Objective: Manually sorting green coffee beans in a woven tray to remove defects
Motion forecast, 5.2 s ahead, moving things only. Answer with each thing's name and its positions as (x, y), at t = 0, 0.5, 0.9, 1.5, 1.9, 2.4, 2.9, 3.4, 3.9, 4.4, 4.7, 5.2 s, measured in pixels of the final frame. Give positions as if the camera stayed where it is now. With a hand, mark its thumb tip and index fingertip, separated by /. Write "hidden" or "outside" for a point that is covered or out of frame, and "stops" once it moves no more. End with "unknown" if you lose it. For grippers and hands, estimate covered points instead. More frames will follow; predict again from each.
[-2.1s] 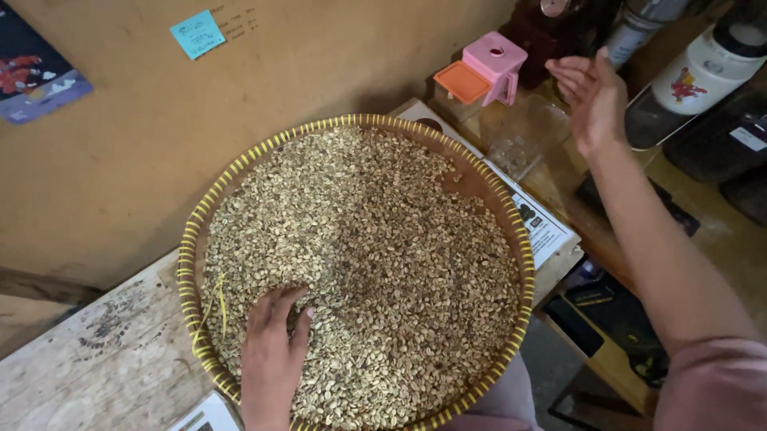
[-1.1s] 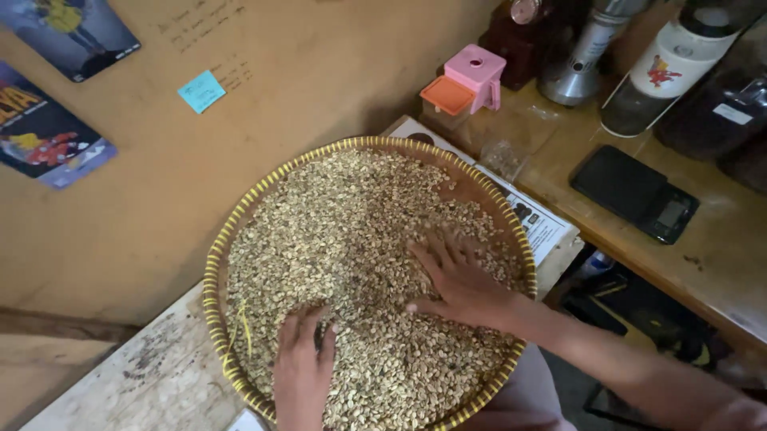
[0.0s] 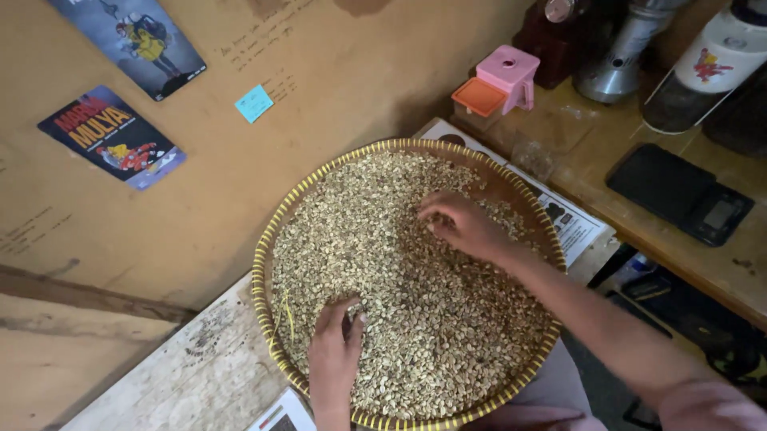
pile of green coffee beans: (407, 287) (409, 284) (406, 289) (403, 292) (401, 294) (403, 295) (402, 291) (403, 296) (406, 294) (403, 279) (404, 283) (402, 302)
left hand: (361, 318)/(357, 301) (358, 318)/(356, 300) (351, 312)/(351, 299) (348, 311)/(336, 290) (406, 338)/(344, 278) (354, 313)/(353, 281) (324, 259)/(316, 242) (372, 240)/(393, 241) (277, 249)/(289, 239) (305, 186)/(315, 180) (345, 197)/(357, 197) (358, 258)/(378, 253)
right hand: (430, 226)/(421, 218) (369, 222)/(356, 206) (366, 265)/(365, 269) (401, 311)/(373, 278) (422, 272)/(387, 257) (411, 249)/(395, 246) (412, 235)/(407, 219) (414, 226)/(409, 211) (416, 200)/(406, 190) (385, 169)/(374, 157) (354, 188)/(343, 182) (375, 242)/(380, 260)

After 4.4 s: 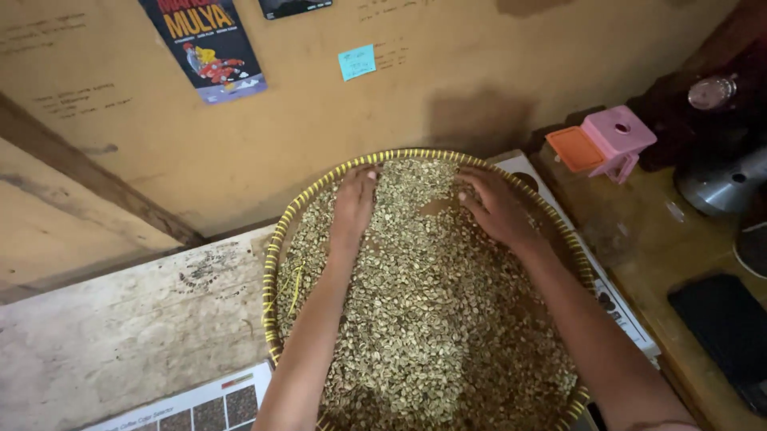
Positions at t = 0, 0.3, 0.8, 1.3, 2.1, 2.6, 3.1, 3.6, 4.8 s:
pile of green coffee beans: (425, 305) (425, 309) (421, 335) (421, 336) (425, 334) (422, 328) stops
left hand: (371, 170)/(381, 167) (406, 199)/(415, 202) (401, 274)/(420, 275) (416, 319)/(401, 272) (403, 299)/(393, 280) (398, 317)/(396, 310) (420, 357)/(405, 339) (415, 367)/(415, 354) (387, 316)/(397, 315)
right hand: (461, 189)/(454, 171) (420, 194)/(409, 182) (423, 263)/(418, 281) (404, 320)/(402, 269) (433, 279)/(427, 267) (421, 301)/(434, 298) (428, 307)/(441, 321) (431, 309)/(421, 317) (418, 321)/(418, 316)

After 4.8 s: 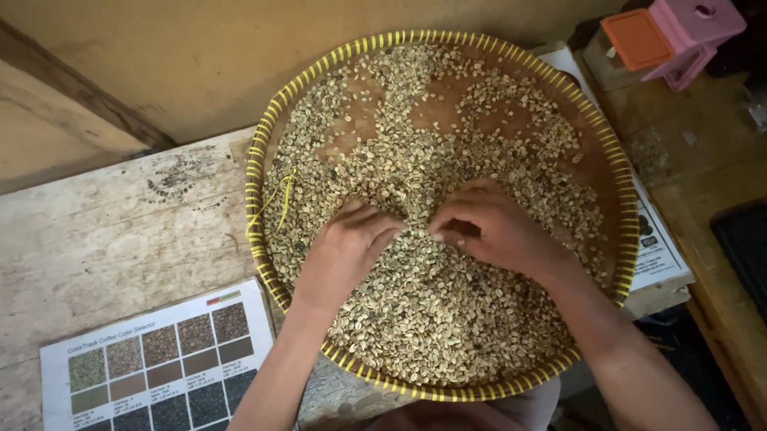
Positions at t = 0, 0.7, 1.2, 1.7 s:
left hand: (395, 234)/(406, 232) (390, 232)/(399, 231) (395, 233)/(405, 230) (411, 251)/(415, 237)
right hand: (432, 240)/(432, 234) (407, 293)/(408, 284) (439, 218)/(438, 211) (434, 250)/(427, 240)

